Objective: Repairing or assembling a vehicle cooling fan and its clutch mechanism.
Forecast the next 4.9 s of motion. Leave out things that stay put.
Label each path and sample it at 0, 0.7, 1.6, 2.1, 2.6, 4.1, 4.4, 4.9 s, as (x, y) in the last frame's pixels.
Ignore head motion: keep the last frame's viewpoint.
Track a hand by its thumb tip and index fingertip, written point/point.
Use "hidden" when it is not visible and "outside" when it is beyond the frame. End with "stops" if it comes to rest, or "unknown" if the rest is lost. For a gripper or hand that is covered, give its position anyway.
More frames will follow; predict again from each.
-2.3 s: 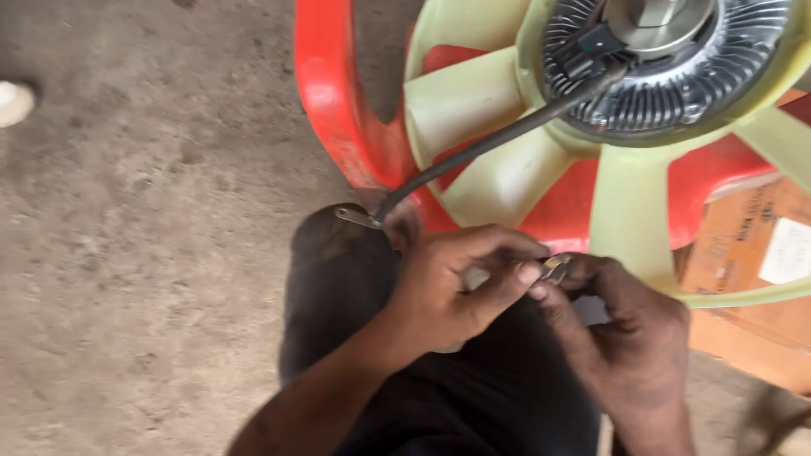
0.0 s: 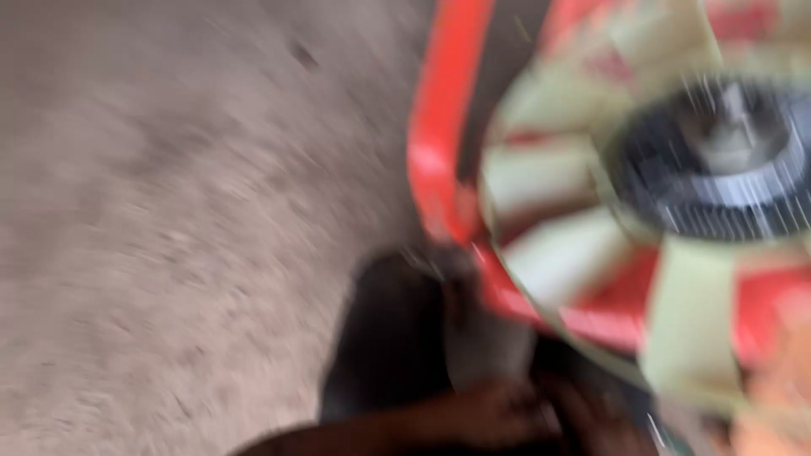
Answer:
small metal hose clamp: hidden (511, 342) (490, 335) (497, 334) (502, 320) (511, 300) (506, 313) (509, 317)
green-handled screwdriver: (640, 310) (640, 310) (640, 310) (640, 310) (613, 330) (553, 361) (545, 362) (534, 377)
left hand: (547, 413)/(547, 414) (506, 358)/(490, 369) (489, 337)/(502, 341) (479, 333)/(500, 344) (499, 321)/(517, 330) (515, 300)/(546, 286) (501, 297)/(530, 315) (504, 311)/(508, 351)
right hand: (550, 401)/(537, 353) (521, 359)/(526, 346) (584, 318)/(617, 302) (618, 308)/(638, 286) (597, 311)/(608, 315) (541, 373)/(520, 354) (539, 377)/(519, 365) (519, 393)/(498, 363)

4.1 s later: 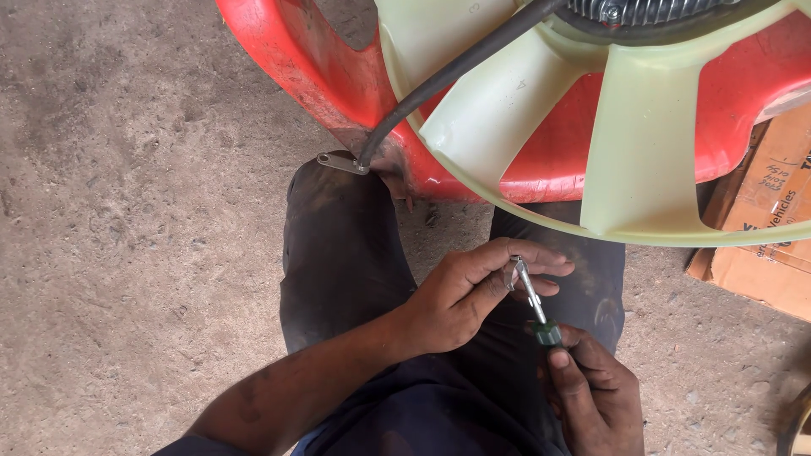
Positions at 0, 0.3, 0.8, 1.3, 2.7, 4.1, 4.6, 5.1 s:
small metal hose clamp: (516, 272) (508, 286) (513, 291) (518, 296) (483, 302) (488, 307) (486, 301) (478, 300)
green-handled screwdriver: (546, 332) (539, 333) (544, 348) (555, 349) (520, 350) (509, 356) (509, 352) (500, 354)
left hand: (519, 273)/(554, 256) (500, 269)/(536, 287) (506, 284)/(515, 327) (512, 291)/(533, 308) (482, 308)/(478, 341) (486, 312)/(473, 343) (484, 307)/(473, 340) (477, 313)/(460, 341)
right hand: (559, 351)/(538, 333) (558, 357)/(538, 344) (535, 373)/(515, 342) (530, 382)/(524, 343) (514, 369)/(505, 334) (517, 371)/(510, 336) (520, 369)/(510, 336) (512, 365)/(498, 337)

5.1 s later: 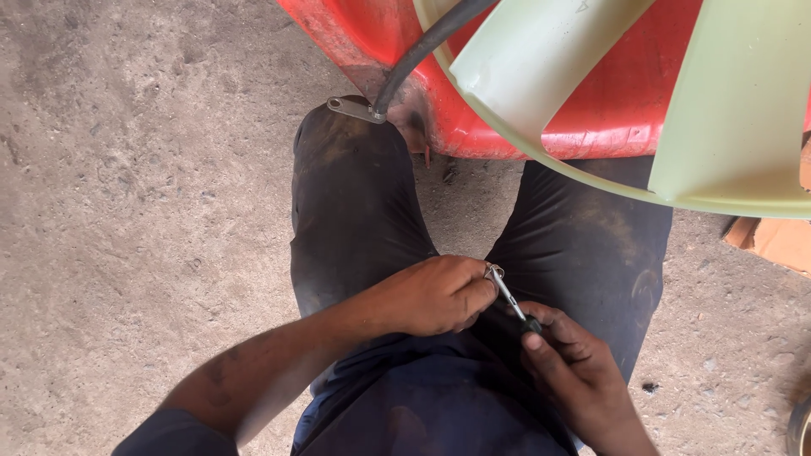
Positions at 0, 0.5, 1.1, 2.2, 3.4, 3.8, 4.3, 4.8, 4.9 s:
small metal hose clamp: (494, 271) (485, 277) (494, 314) (511, 317) hidden (500, 316) (507, 316) (507, 319) (520, 317)
green-handled screwdriver: (530, 326) (513, 324) (542, 387) (505, 350) stops
left hand: (493, 284)/(474, 313) (486, 281)/(455, 307) (498, 318)/(460, 337) (518, 338)/(502, 343) (484, 356)/(467, 357) (485, 322)/(467, 343) (489, 331)/(464, 347) (505, 334)/(491, 355) (508, 324)/(506, 347)
right hand: (526, 339)/(512, 310) (506, 338)/(508, 295) (509, 378)/(511, 334) (516, 324)/(519, 307) (506, 363)/(509, 343) (503, 354)/(508, 320) (507, 327)/(514, 309) (517, 323)/(515, 318) (518, 322)/(520, 311)

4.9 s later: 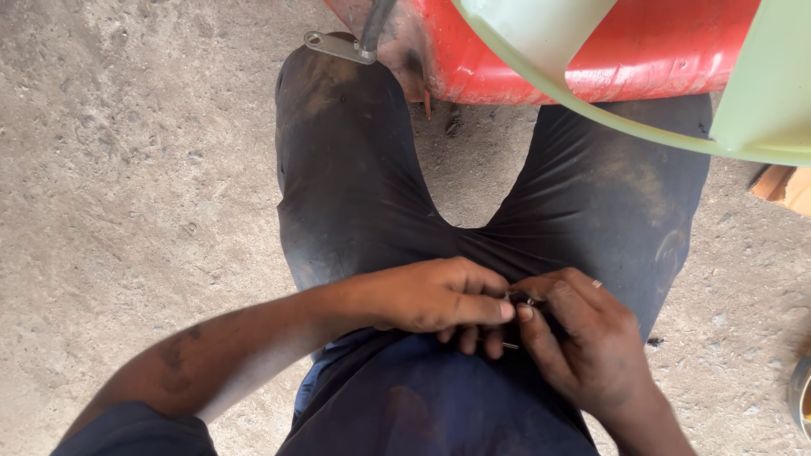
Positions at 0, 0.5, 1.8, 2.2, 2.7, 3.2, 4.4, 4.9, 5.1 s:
small metal hose clamp: (521, 299) (503, 249) (514, 255) (515, 256) (506, 251) (496, 255) (505, 253) (510, 253) (513, 254)
green-handled screwdriver: (511, 346) (511, 346) (541, 338) (535, 332) (539, 311) (529, 295) (497, 302) stops
left hand: (508, 307)/(506, 330) (502, 262)/(525, 290) (509, 261)/(491, 297) (507, 264)/(491, 297) (498, 261)/(483, 291) (492, 259)/(482, 287) (497, 261)/(482, 285) (502, 262)/(490, 276) (505, 261)/(492, 272)
right hand: (520, 304)/(521, 293) (697, 288)/(698, 287) (564, 327)/(529, 322) (559, 322)/(524, 317) (540, 320)/(523, 292) (517, 322)/(522, 278) (535, 318)/(535, 281) (541, 324)/(548, 279) (541, 337)/(549, 287)

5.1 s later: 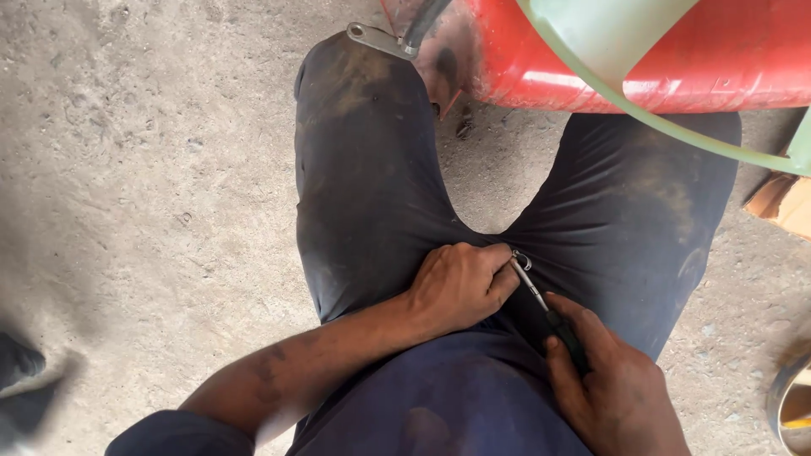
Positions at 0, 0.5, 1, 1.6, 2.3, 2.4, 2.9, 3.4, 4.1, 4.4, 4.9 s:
small metal hose clamp: (521, 260) (523, 260) (525, 256) (526, 255) (526, 255) (527, 255) (528, 254) (526, 260) (507, 304) (511, 294) (535, 301)
green-handled screwdriver: (556, 323) (554, 317) (545, 300) (543, 303) (546, 305) (547, 305) (546, 302) (551, 307) (551, 315) (582, 322) hidden
left hand: (513, 266)/(498, 277) (515, 271)/(497, 280) (520, 267)/(501, 273) (522, 266)/(504, 279) (523, 265)/(504, 282) (523, 265)/(503, 283) (523, 266)/(503, 280) (518, 272)/(501, 277) (494, 309)/(481, 304) (494, 299)/(473, 311) (516, 304)/(494, 314)
right hand: (545, 342)/(554, 294) (544, 330)/(550, 287) (541, 321)/(543, 278) (539, 324)/(545, 277) (539, 324)/(549, 277) (540, 325)/(551, 278) (539, 323)/(550, 277) (551, 318)/(550, 285) (560, 317)/(530, 304) (580, 342)/(562, 317) (528, 325)/(547, 288)

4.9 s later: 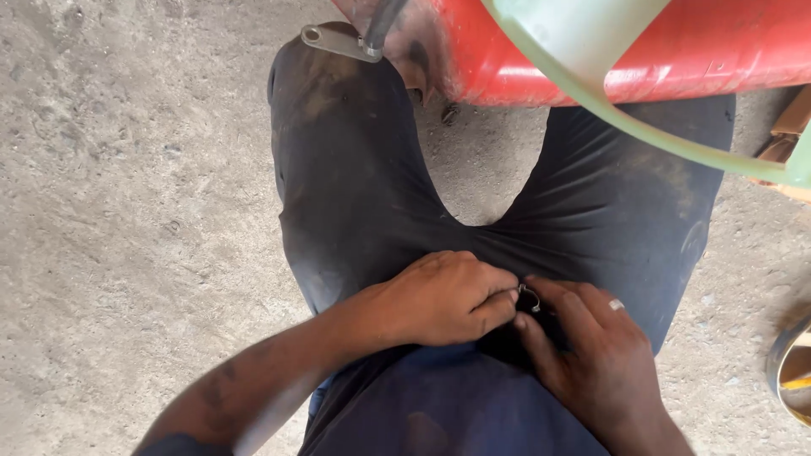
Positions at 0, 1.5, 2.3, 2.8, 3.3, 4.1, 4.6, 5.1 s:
small metal hose clamp: (530, 296) (527, 303) (542, 333) (550, 341) (558, 342) outside outside outside
left hand: (510, 301)/(489, 311) (521, 332)/(509, 324) (528, 348)/(534, 327) (537, 362)/(544, 333) (534, 365)/(545, 350) outside outside outside
right hand: (523, 321)/(542, 282) (550, 316)/(551, 293) (554, 342)/(567, 318) (557, 348)/(577, 322) (568, 347)/(583, 315) outside outside outside

